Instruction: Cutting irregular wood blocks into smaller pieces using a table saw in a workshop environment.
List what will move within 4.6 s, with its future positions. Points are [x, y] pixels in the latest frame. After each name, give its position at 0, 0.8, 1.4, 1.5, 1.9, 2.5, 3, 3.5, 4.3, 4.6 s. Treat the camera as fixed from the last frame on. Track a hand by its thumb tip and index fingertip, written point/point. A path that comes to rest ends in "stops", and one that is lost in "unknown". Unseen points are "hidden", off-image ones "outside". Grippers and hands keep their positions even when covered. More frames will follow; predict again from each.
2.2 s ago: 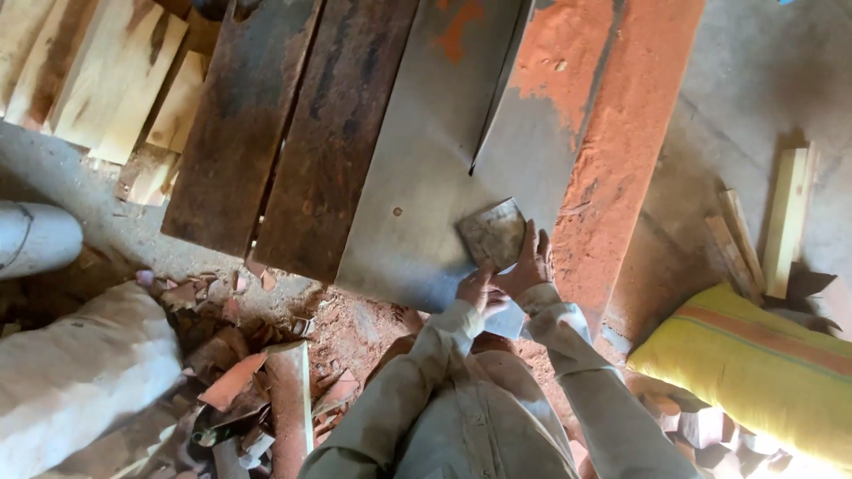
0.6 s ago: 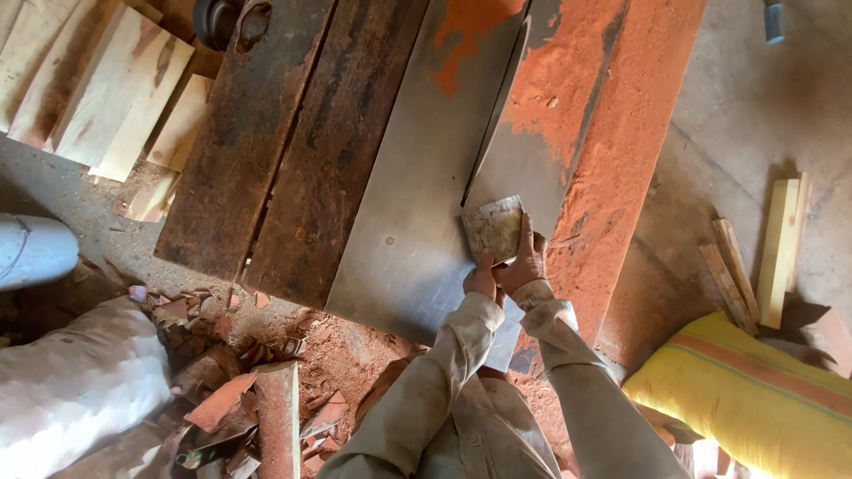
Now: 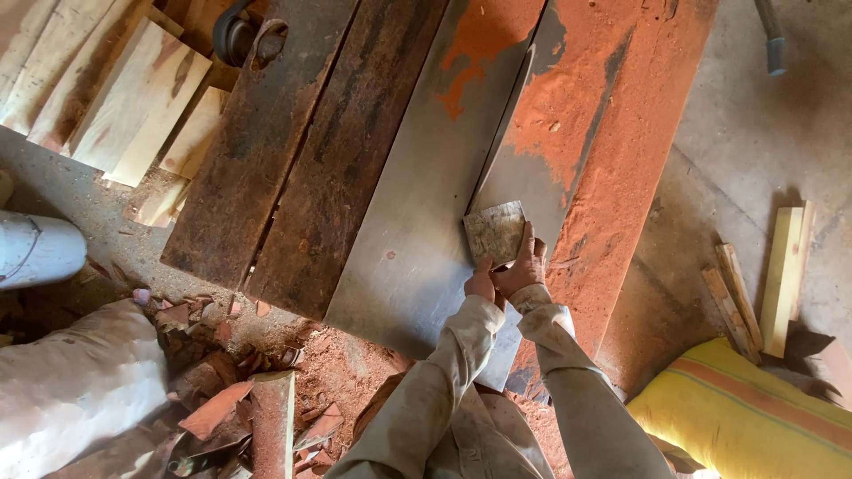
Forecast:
small bark-covered wood block: [495, 233] [496, 224] [499, 215] [500, 212] [504, 207] [489, 281] [497, 251] [497, 234] [497, 226] [498, 222]
left hand: [491, 255]/[490, 270] [502, 237]/[496, 256] [515, 231]/[498, 250] [511, 223]/[500, 247] [509, 216]/[502, 241] [480, 310]/[464, 306] [496, 273]/[476, 283] [491, 250]/[478, 266] [490, 241]/[481, 258] [491, 238]/[482, 256]
right hand: [487, 266]/[529, 221] [489, 258]/[530, 212] [493, 248]/[534, 204] [494, 246]/[535, 202] [496, 239]/[537, 196] [481, 325]/[533, 263] [485, 275]/[542, 236] [483, 258]/[540, 218] [483, 250]/[540, 210] [484, 249]/[541, 208]

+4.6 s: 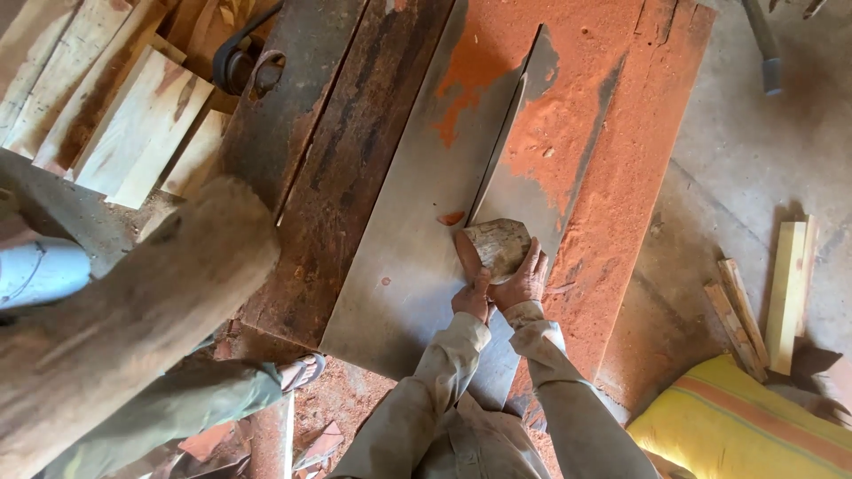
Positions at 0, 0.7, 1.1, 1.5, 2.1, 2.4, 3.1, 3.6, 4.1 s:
small bark-covered wood block: [494, 249] [494, 245] [496, 243] [500, 236] [497, 291] [422, 358] [467, 323] [486, 283] [494, 262]
left hand: [487, 265]/[479, 280] [488, 264]/[480, 276] [489, 259]/[480, 272] [491, 255]/[482, 268] [492, 310]/[477, 308] [423, 381]/[396, 358] [453, 344]/[433, 336] [484, 305]/[472, 309] [492, 281]/[481, 292]
right hand: [479, 276]/[535, 236] [481, 271]/[535, 232] [484, 267]/[537, 228] [487, 259]/[539, 224] [482, 323]/[535, 277] [413, 396]/[459, 336] [460, 369]/[507, 312] [481, 331]/[523, 265] [487, 303]/[529, 243]

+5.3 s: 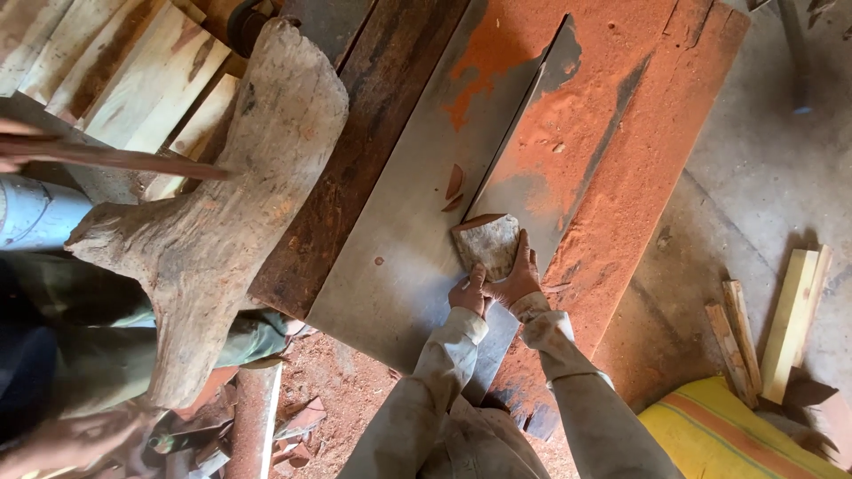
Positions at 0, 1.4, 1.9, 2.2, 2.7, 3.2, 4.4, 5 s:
small bark-covered wood block: [487, 245] [490, 231] [492, 226] [498, 221] [484, 288] [484, 277] [492, 242] [492, 237]
left hand: [482, 263]/[471, 275] [484, 250]/[480, 259] [486, 246]/[480, 254] [490, 237]/[484, 246] [465, 315]/[442, 309] [482, 304]/[467, 294] [487, 263]/[472, 269] [489, 256]/[472, 263]
right hand: [475, 285]/[527, 228] [477, 269]/[530, 219] [478, 261]/[532, 212] [485, 256]/[536, 206] [471, 342]/[530, 287] [475, 311]/[517, 258] [486, 266]/[529, 233] [487, 261]/[531, 228]

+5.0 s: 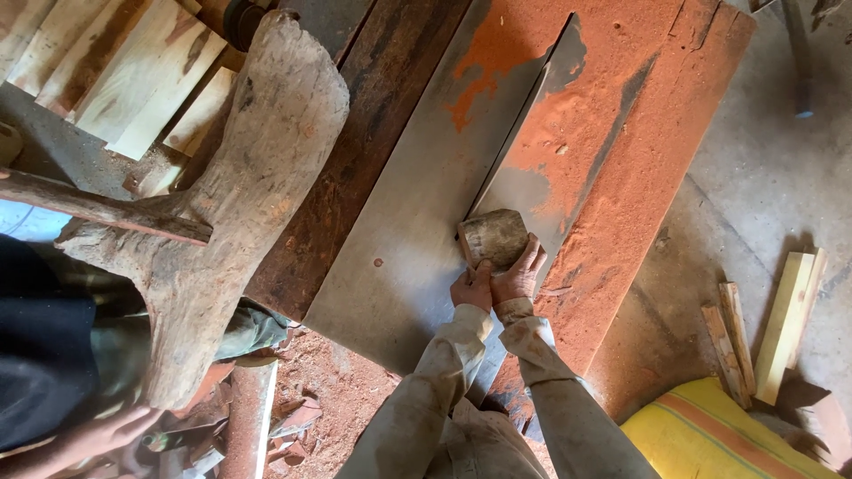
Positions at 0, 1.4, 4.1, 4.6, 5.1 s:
large forked weathered log: [232, 213] [232, 213] [206, 230] [223, 237] [239, 303]
left hand: [490, 257]/[472, 264] [492, 250]/[484, 256] [144, 327]/[133, 320] [84, 286]/[121, 273] [94, 373]/[122, 350]

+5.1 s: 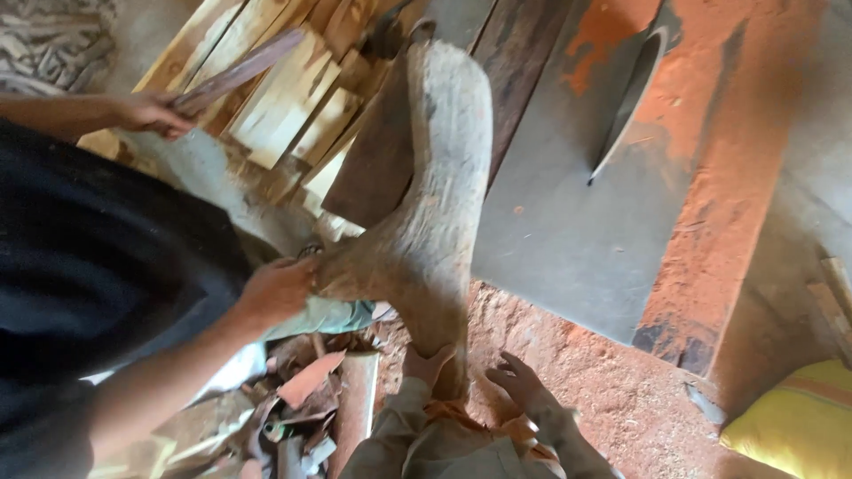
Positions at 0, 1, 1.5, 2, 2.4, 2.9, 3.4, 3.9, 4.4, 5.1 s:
large forked weathered log: [429, 226] [478, 263] [538, 243] [547, 244] [551, 247] [567, 226] [560, 227] [553, 227] [549, 224] [568, 223]
left hand: [317, 287]/[331, 272] [268, 343]/[281, 343] [544, 378]/[547, 374] [538, 376]/[527, 384] [402, 201]/[367, 156] [395, 196]/[377, 182] [395, 197]/[363, 188] [395, 202]/[386, 188] [395, 203]/[378, 190] [395, 198]/[366, 188]
right hand: [487, 368]/[501, 351] [480, 292]/[476, 281] [668, 299]/[683, 289] [614, 389]/[593, 363] [614, 364]/[582, 346] [665, 319]/[638, 323] [667, 278]/[665, 269] [643, 248]/[642, 230] [606, 224]/[601, 205] [608, 269]/[598, 247]

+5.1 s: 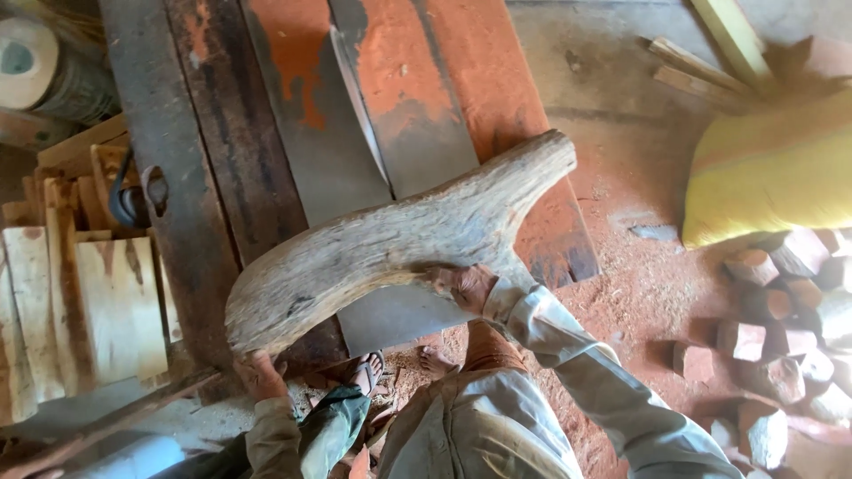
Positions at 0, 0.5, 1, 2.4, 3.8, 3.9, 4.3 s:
large forked weathered log: [413, 239] [413, 242] [404, 229] [402, 214] [389, 193] [389, 189] [385, 183]
left hand: [258, 351]/[234, 357] [260, 347]/[241, 342] [275, 327]/[226, 333] [336, 281]/[301, 253] [328, 261]/[295, 228] [328, 259]/[295, 224] [333, 249]/[293, 216]
right hand: [450, 283]/[420, 283] [497, 292]/[520, 261] [493, 272]/[516, 247] [496, 249]/[517, 226] [491, 222]/[510, 199] [489, 220]/[509, 197] [488, 215]/[509, 192]

